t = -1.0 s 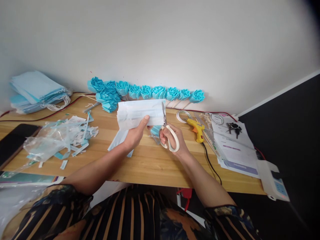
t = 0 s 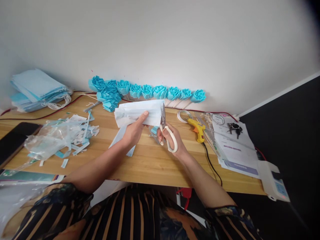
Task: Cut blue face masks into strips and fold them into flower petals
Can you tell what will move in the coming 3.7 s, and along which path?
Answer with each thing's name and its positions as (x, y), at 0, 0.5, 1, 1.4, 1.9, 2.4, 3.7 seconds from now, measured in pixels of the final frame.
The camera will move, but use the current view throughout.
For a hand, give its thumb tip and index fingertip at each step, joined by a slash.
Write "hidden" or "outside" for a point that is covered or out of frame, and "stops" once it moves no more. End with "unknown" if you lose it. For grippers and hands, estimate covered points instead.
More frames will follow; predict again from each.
white-handled scissors: (167, 131) (167, 131) (170, 130) (171, 129) (171, 129) (169, 130) (175, 125)
pale blue face mask: (139, 113) (140, 113) (145, 118) (146, 118) (147, 118) hidden (142, 109)
left hand: (148, 110)/(147, 117) (148, 111)/(147, 113) (154, 116)/(153, 122) stops
right hand: (163, 129)/(159, 133) (163, 128)/(159, 132) (166, 127)/(160, 128) (167, 125)/(163, 130) (166, 125)/(164, 131) (163, 127)/(163, 133) (166, 128)/(167, 117)

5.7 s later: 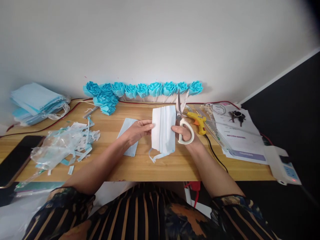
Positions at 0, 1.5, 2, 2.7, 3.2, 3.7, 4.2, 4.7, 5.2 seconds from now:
white-handled scissors: (182, 123) (172, 122) (169, 124) (163, 132) stops
pale blue face mask: (163, 129) (146, 113) (145, 115) (129, 108) (128, 109) (135, 111) stops
left hand: (155, 125)/(157, 125) (147, 115)/(148, 113) (149, 116)/(154, 116) (141, 110)/(139, 108) (140, 109)/(137, 110) (147, 114)/(145, 114) stops
right hand: (171, 126)/(165, 119) (160, 124)/(163, 114) (157, 128)/(160, 116) (155, 134)/(151, 129) (153, 134)/(150, 131) (153, 134)/(149, 129) (154, 134)/(148, 127) (154, 135)/(152, 134) (153, 134)/(154, 134)

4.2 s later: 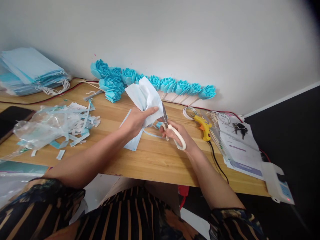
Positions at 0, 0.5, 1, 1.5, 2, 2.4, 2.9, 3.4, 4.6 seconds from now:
left hand: (161, 107)/(158, 108) (161, 107)/(157, 108) (161, 107)/(158, 107) (160, 107)/(157, 108) (157, 103)/(154, 102) (156, 102)/(153, 101) (156, 102)/(153, 100) (156, 101)/(152, 101) (161, 108)/(158, 105)
right hand: (165, 129)/(156, 122) (165, 130)/(159, 129) (164, 130)/(161, 130) (163, 130)/(159, 128) (162, 130)/(158, 127) (162, 129)/(157, 124) (161, 129)/(156, 121) (164, 128)/(156, 124) (164, 129)/(165, 109)

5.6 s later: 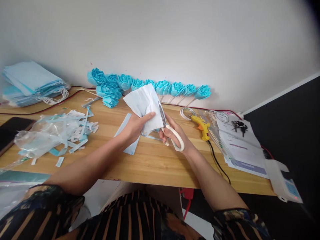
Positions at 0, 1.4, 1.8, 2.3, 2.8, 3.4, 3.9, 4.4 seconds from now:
pale blue face mask: (146, 107) (146, 108) (144, 108) (145, 111) (144, 110) (143, 110) (147, 114) (149, 117)
left hand: (157, 112)/(155, 110) (156, 111)/(155, 109) (156, 112)/(154, 107) (153, 108)/(150, 108) (153, 108)/(151, 109) (152, 107)/(149, 107) (156, 113)/(153, 112) (158, 116)/(155, 115)
right hand: (163, 129)/(160, 111) (159, 128)/(161, 112) (157, 129)/(161, 112) (156, 132)/(159, 114) (156, 131)/(157, 114) stops

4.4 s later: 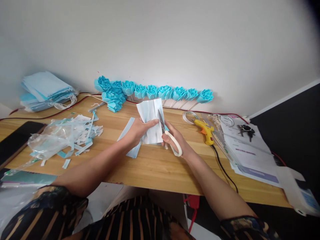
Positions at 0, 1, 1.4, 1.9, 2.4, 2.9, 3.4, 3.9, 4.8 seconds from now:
left hand: (160, 120)/(157, 119) (157, 115)/(156, 115) (157, 115)/(156, 115) (157, 115)/(156, 116) (157, 116)/(156, 116) (156, 114)/(153, 115) (155, 115)/(153, 115) (152, 111)/(151, 112) (161, 121)/(158, 122)

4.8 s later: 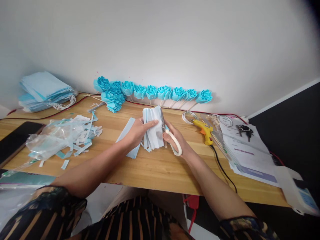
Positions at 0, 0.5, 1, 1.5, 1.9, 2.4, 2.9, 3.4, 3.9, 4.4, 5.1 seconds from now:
pale blue face mask: (153, 127) (153, 127) (153, 127) (153, 127) (153, 127) (153, 127) (153, 127) (150, 127) (153, 132) (154, 133) (155, 134)
left hand: (160, 121)/(157, 123) (158, 119)/(157, 122) (157, 118)/(157, 121) (157, 118)/(156, 121) (157, 117)/(157, 121) (156, 118)/(157, 121) (157, 116)/(157, 121) (154, 114)/(152, 117) (160, 120)/(155, 123) stops

